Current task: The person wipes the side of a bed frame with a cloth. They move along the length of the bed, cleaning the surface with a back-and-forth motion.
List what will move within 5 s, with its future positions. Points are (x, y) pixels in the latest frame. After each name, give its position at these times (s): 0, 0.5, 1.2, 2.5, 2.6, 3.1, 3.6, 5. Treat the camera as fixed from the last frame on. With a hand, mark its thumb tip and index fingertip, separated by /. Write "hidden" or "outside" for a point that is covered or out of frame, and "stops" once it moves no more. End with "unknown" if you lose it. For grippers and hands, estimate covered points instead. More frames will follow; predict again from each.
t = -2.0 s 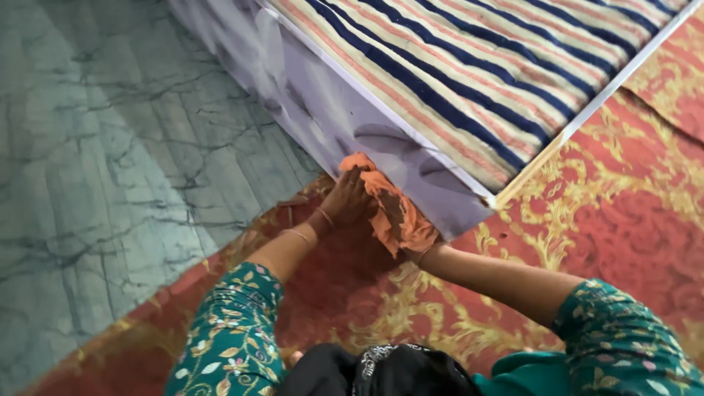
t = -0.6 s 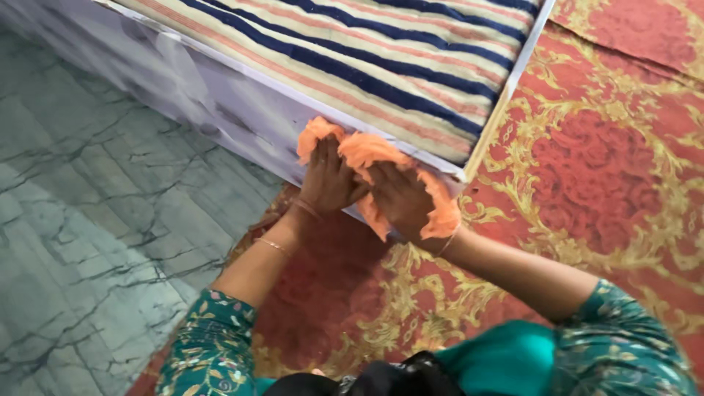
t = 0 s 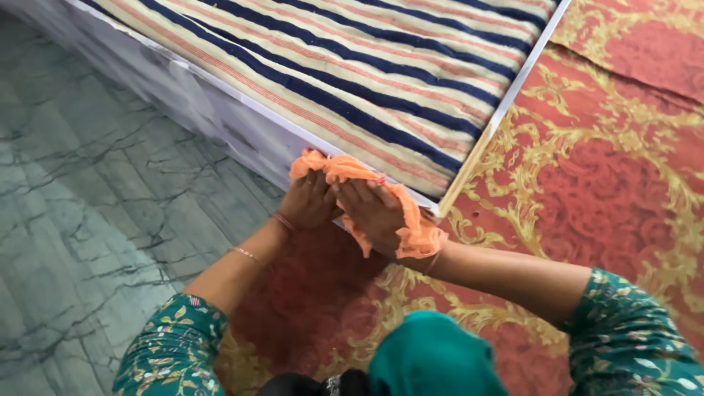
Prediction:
orange cloth: (366, 192) (328, 192) (318, 214) (313, 219) (310, 221) (276, 136) (274, 151) (231, 88)
left hand: (340, 207)/(337, 181) (304, 195)/(319, 184) (307, 210)/(318, 203) (293, 212)/(307, 210) (295, 213)/(309, 211) (268, 146)/(269, 108) (263, 159)/(264, 134) (239, 99)/(218, 55)
right hand: (351, 210)/(335, 190) (336, 202)/(326, 181) (319, 229)/(317, 218) (325, 237)/(322, 225) (318, 241)/(313, 229) (280, 154)/(273, 133) (279, 167)/(271, 147) (233, 122)/(224, 97)

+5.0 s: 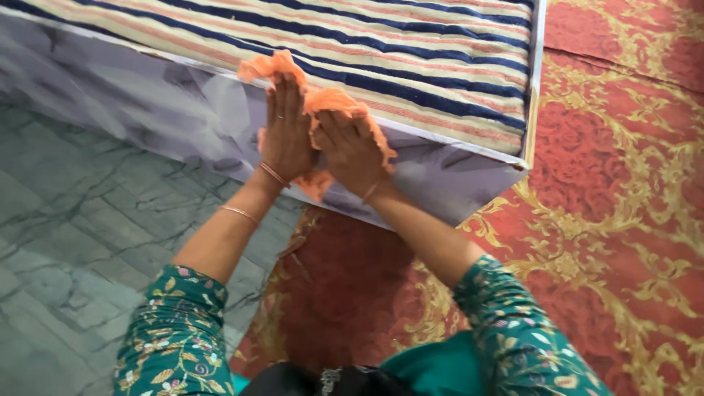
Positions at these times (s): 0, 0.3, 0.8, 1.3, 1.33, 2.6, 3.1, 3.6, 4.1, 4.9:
orange cloth: (315, 116) (288, 110) (282, 112) (261, 131) (259, 135) (264, 192) (188, 114) (163, 99) (196, 149) (201, 170)
left hand: (316, 126)/(299, 87) (283, 118)/(273, 85) (286, 126)/(274, 90) (242, 142)/(252, 121) (240, 145)/(250, 126) (245, 189)/(257, 180) (182, 119)/(170, 85) (168, 106)/(143, 70) (185, 160)/(187, 136) (194, 196)/(186, 171)
right hand: (322, 148)/(314, 125) (296, 146)/(287, 122) (285, 141)/(283, 122) (265, 149)/(255, 135) (266, 152)/(255, 139) (277, 205)/(266, 192) (198, 130)/(193, 116) (172, 120)/(165, 98) (197, 158)/(190, 141) (211, 184)/(204, 167)

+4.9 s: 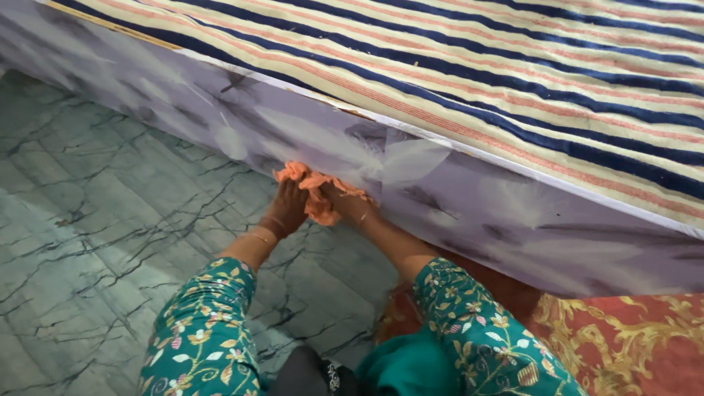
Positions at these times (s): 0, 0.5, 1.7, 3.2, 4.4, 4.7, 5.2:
orange cloth: (317, 190) (330, 200) (218, 97) (289, 192) (263, 93) (269, 114) (293, 171)
left hand: (308, 215)/(302, 190) (343, 228)/(328, 200) (230, 119)/(209, 83) (273, 191)/(280, 189) (262, 119)/(259, 92) (266, 134)/(269, 116) (271, 173)/(286, 172)
right hand: (327, 206)/(321, 188) (332, 211)/(327, 194) (237, 118)/(226, 101) (308, 202)/(303, 194) (263, 115)/(259, 102) (273, 134)/(269, 123) (316, 188)/(304, 179)

